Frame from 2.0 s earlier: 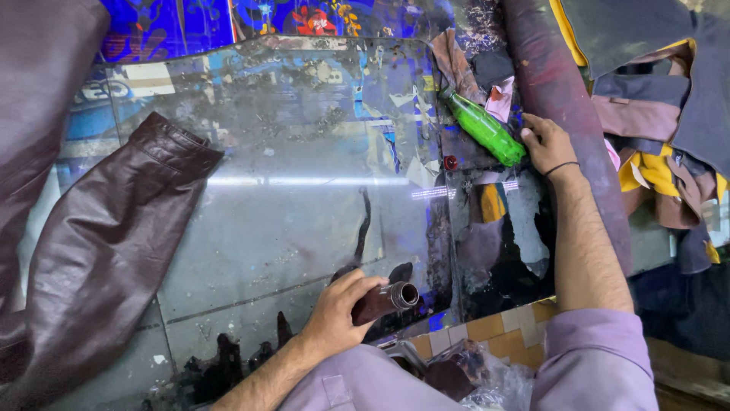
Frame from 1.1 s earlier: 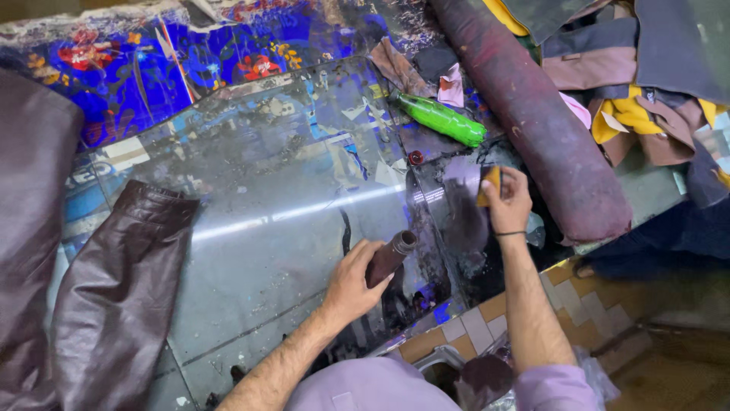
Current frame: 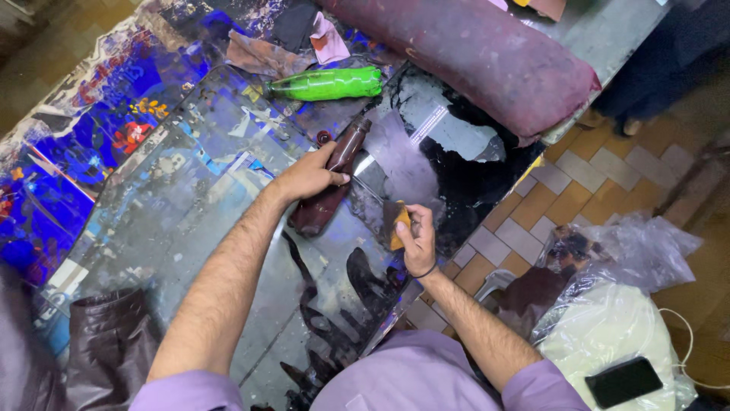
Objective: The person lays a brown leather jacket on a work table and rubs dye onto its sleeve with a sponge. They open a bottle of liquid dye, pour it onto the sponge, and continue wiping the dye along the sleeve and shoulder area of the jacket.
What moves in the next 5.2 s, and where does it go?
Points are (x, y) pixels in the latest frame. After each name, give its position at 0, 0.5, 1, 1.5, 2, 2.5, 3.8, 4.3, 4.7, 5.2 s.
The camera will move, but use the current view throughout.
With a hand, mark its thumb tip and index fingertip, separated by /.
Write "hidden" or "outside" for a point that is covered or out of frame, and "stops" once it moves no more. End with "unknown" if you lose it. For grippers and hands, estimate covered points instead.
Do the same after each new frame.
dark brown dye bottle: (330, 184) (321, 186) (316, 182) (314, 181) (314, 178) (312, 176) stops
yellow sponge: (397, 225) (395, 229) (391, 230) (389, 231) stops
left hand: (346, 180)/(343, 152) (339, 180)/(337, 159) (333, 179)/(331, 159) (335, 179)/(333, 156) (334, 176)/(336, 153) (333, 175)/(334, 156) stops
right hand: (400, 224)/(406, 208) (395, 225)/(400, 209) (392, 227)/(399, 211) (388, 230)/(397, 212) stops

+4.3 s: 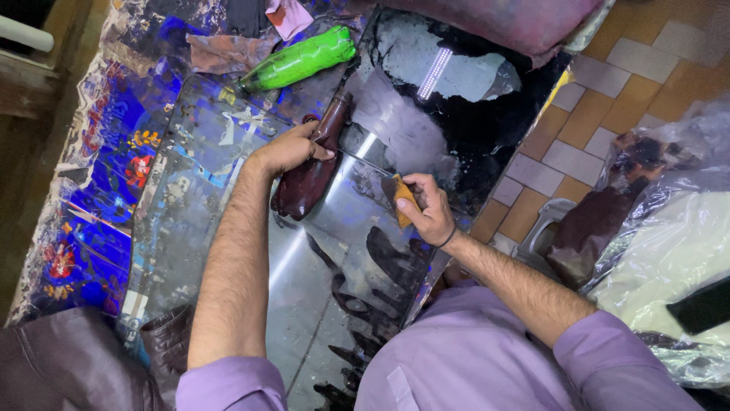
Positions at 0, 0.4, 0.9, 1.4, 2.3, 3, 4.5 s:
dark brown dye bottle: (310, 163) (311, 163) (310, 163) (310, 163) (316, 170) (256, 89) (249, 87)
yellow sponge: (401, 201) (402, 202) (401, 201) (399, 202) (413, 137) (421, 211) (414, 160)
left hand: (330, 157)/(331, 138) (329, 156)/(329, 138) (329, 155)/(330, 138) (328, 155)/(329, 138) (332, 169)/(336, 140) (251, 69)/(232, 57) (239, 74)/(214, 69)
right hand: (401, 202)/(406, 180) (400, 202)/(405, 180) (400, 202)/(405, 180) (399, 202)/(404, 180) (414, 133)/(414, 119) (427, 208)/(423, 191) (414, 130)/(427, 90)

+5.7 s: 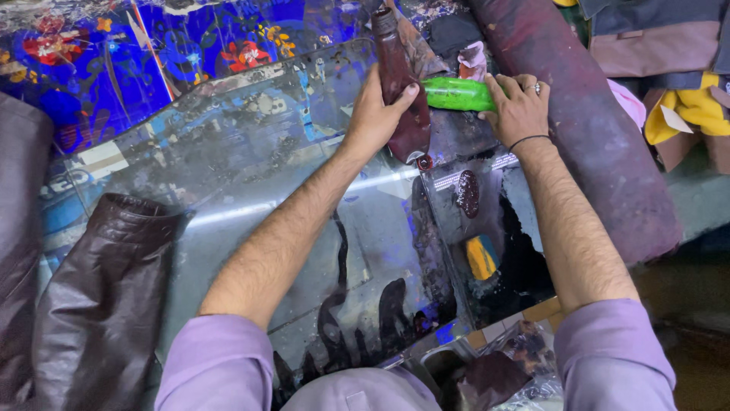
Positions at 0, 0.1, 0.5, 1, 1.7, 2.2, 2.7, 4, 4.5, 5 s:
green plastic bottle: (454, 94) (459, 95) (480, 104) (477, 108) (491, 113) (490, 112) (490, 112) (461, 100) (450, 70) (443, 70)
dark brown dye bottle: (403, 97) (412, 91) (440, 84) (431, 94) (459, 96) (463, 101) (450, 100) (475, 95) (468, 89) (463, 92)
left hand: (415, 86)/(395, 60) (424, 83)/(405, 57) (458, 68)/(431, 34) (451, 74)/(424, 43) (479, 91)/(446, 51) (478, 105)/(448, 61) (464, 117)/(425, 72) (441, 89)/(450, 79) (407, 80)/(412, 61) (408, 99)/(402, 56)
right hand: (480, 116)/(487, 74) (481, 116)/(487, 77) (489, 132)/(504, 91) (492, 139)/(509, 97) (496, 143)/(520, 107) (503, 154)/(528, 119) (489, 233)/(512, 210) (444, 132)/(488, 112) (440, 130)/(482, 106) (440, 131)/(480, 105)

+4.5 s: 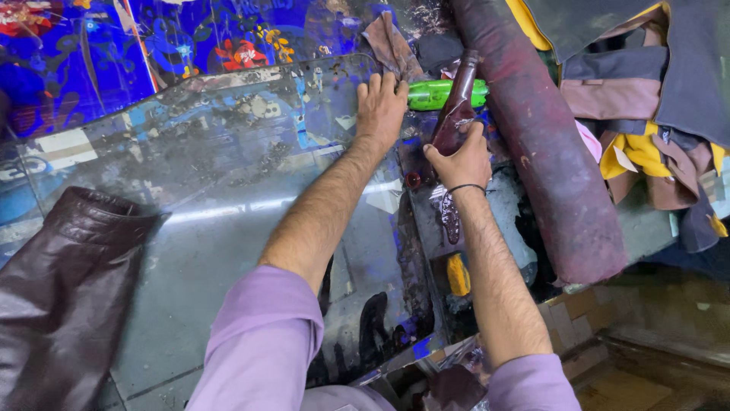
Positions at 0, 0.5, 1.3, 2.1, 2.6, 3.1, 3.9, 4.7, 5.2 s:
dark brown dye bottle: (456, 114) (451, 116) (448, 132) stops
yellow sponge: (459, 274) (459, 274) (459, 271) (468, 280) (462, 280) (468, 247) (470, 294) stops
brown leather jacket: (57, 303) (57, 303) (57, 303) (57, 303) (57, 303) (57, 303) (57, 303) outside outside
left hand: (397, 99)/(403, 81) (396, 116)/(394, 75) (325, 229)/(304, 199) (256, 336)/(241, 314) (262, 333)/(249, 311) (268, 332)/(258, 309) outside outside outside
right hand: (426, 149)/(465, 131) (425, 150)/(463, 129) (453, 271)/(472, 256) (466, 279)/(467, 266) (474, 279)/(467, 272) (479, 252)/(474, 247) (249, 225)/(253, 191) (353, 305)/(350, 297) (342, 329)/(350, 303)

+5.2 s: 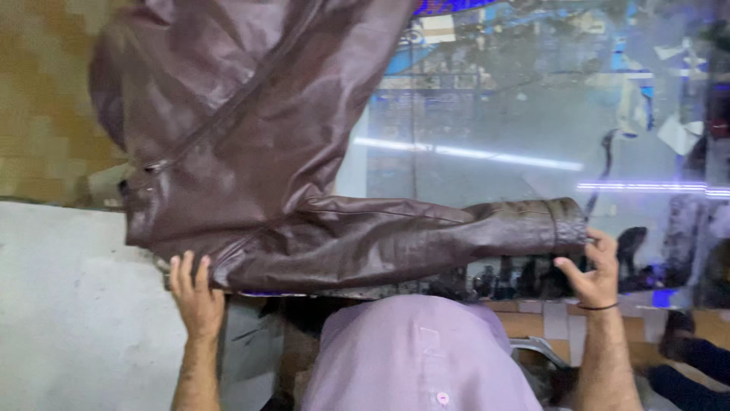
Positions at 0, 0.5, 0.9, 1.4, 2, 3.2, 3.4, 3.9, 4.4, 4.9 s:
brown leather jacket: (251, 143) (230, 148) (414, 169) (300, 139) (294, 141) (302, 131) (293, 140) (290, 123) (300, 139) (298, 135)
left hand: (214, 282)/(206, 256) (131, 152)/(109, 140) outside (339, 91)/(339, 36) (336, 54)/(333, 42) (458, 157)/(456, 149) (393, 133)/(398, 127) (369, 29)/(353, 35) (427, 140)/(393, 129) (541, 212)/(562, 170)
right hand: (554, 260)/(573, 239) (550, 251)/(540, 229) (612, 250)/(599, 246) (587, 264)/(590, 259) (615, 250)/(614, 244) (638, 204)/(635, 209) (637, 203)/(634, 205) (627, 191)/(641, 175) (609, 225)/(614, 209) (635, 216)/(654, 195)

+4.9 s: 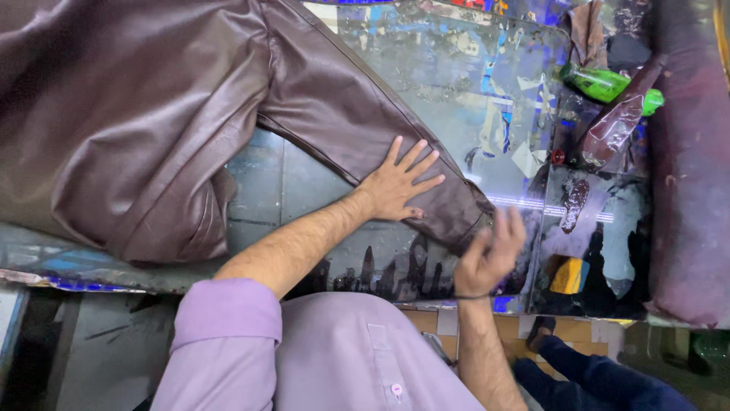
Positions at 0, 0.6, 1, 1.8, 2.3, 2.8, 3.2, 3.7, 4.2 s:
yellow sponge: (569, 275) (569, 275) (569, 275) (568, 260) (566, 265) (566, 265) (565, 257) (564, 265) (559, 256)
brown leather jacket: (171, 114) (171, 114) (171, 114) (171, 114) (182, 91) (187, 95) (228, 96) stops
left hand: (420, 218)/(441, 180) (335, 80)/(311, 27) (356, 141)/(357, 92) (442, 235)/(460, 202) (433, 217)/(446, 191) (449, 221)/(472, 193) (452, 227)/(472, 200) stops
right hand: (483, 230)/(497, 212) (390, 210)/(418, 170) (500, 251)/(518, 238) (559, 254)/(588, 253) (481, 221)/(481, 215) (487, 204)/(497, 208) (557, 256)/(573, 249) (562, 267)/(573, 253) (574, 264)/(570, 258)

